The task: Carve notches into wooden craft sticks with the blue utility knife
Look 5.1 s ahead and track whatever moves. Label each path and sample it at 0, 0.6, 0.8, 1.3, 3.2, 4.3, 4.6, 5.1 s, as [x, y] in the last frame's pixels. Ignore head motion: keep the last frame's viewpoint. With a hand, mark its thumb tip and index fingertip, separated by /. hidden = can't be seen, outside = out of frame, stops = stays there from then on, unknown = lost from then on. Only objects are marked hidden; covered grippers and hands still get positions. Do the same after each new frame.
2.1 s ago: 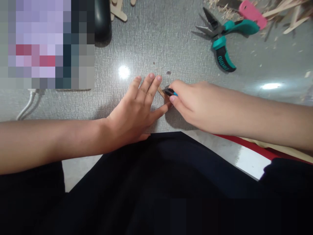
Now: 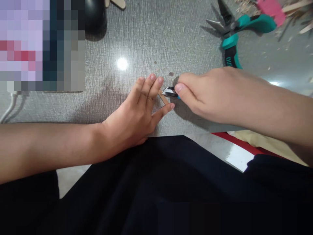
blue utility knife: [175, 93] [176, 92] [186, 93] [189, 100] hidden [201, 103] [198, 108] [166, 90]
left hand: [149, 133]/[172, 102] [148, 134]/[169, 102] [150, 135]/[171, 101] [150, 134]/[172, 102] [151, 131]/[169, 103] [165, 131]/[175, 109] [164, 129]/[174, 108] [160, 134]/[176, 104]
right hand: [175, 88]/[183, 93] [179, 88]/[183, 90] [178, 98]/[184, 92] [172, 99]/[165, 101] unknown

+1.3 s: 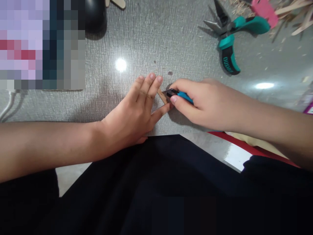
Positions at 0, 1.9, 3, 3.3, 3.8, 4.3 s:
blue utility knife: [188, 99] hidden [199, 102] [196, 107] [165, 89] [170, 89]
left hand: [150, 133]/[171, 101] [150, 131]/[168, 102] [164, 130]/[174, 107] [163, 128]/[174, 107] [159, 133]/[175, 103] [170, 134]/[173, 102]

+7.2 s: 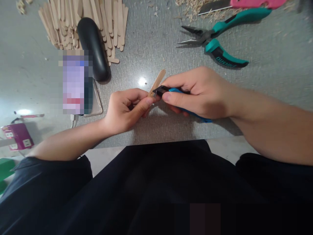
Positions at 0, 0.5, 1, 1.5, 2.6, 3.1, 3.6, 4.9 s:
blue utility knife: [183, 102] [177, 106] [177, 107] [176, 112] [184, 93] [184, 98] [180, 105] [195, 83]
wooden craft stick: [154, 89] [149, 87] [149, 87] [149, 89] [152, 92] [157, 101] [154, 102] [159, 111]
left hand: [161, 99]/[153, 111] [159, 93]/[149, 105] [156, 94]/[149, 106] [150, 98]/[146, 108] [157, 101]/[152, 105] [156, 105]/[154, 108] [148, 98]/[149, 106] [157, 137]/[163, 124]
right hand: [159, 98]/[169, 109] [156, 97]/[163, 107] [155, 98]/[160, 108] [152, 99]/[165, 110] [155, 85]/[162, 89] [151, 98]/[167, 98] [137, 99]/[162, 103] [163, 81]/[183, 83]

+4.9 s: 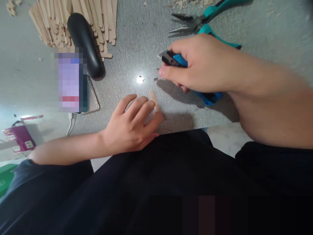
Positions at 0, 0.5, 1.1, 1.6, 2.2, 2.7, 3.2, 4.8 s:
blue utility knife: [188, 72] [201, 108] [198, 108] [200, 108] [198, 107] [198, 108] [197, 110] hidden
wooden craft stick: [156, 103] [159, 100] [159, 99] [160, 98] [159, 100] [160, 99] [161, 99] [159, 97]
left hand: [155, 130]/[160, 116] [154, 134]/[166, 104] [156, 134]/[167, 105] [155, 133]/[167, 105] [158, 124]/[151, 113] [155, 134]/[164, 106] [156, 134]/[167, 106] [156, 131]/[164, 107]
right hand: [157, 73]/[176, 72] [170, 101]/[181, 108] [167, 102]/[177, 108] [168, 102]/[176, 108] [167, 103]/[175, 109] [167, 100]/[178, 108] [168, 100]/[177, 107] unknown

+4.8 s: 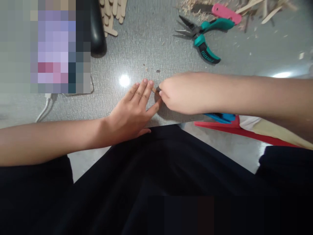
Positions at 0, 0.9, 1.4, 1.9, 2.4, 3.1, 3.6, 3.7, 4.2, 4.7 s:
blue utility knife: hidden [178, 91] [182, 90] [180, 91] [177, 78] [180, 86] [180, 91] [179, 92] [178, 95] [181, 98]
wooden craft stick: [155, 91] [151, 73] [150, 69] [150, 68] [149, 70] [148, 65] [147, 68] [147, 68] [146, 72] [148, 72]
left hand: [148, 125]/[160, 100] [152, 83]/[152, 91] [154, 81]/[151, 90] [155, 80]/[149, 88] [155, 78]/[148, 87] [156, 70]/[143, 81] [149, 78]/[142, 83] [148, 79]/[143, 84] [146, 81]/[143, 85] [151, 82]/[144, 89]

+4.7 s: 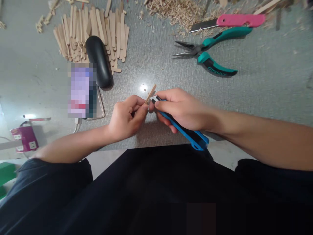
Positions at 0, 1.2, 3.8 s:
blue utility knife: [179, 124] hidden [192, 83]
wooden craft stick: [148, 97] [148, 103] [150, 105]
left hand: [151, 106]/[145, 112] [143, 104]/[142, 115] [142, 105]/[140, 113]

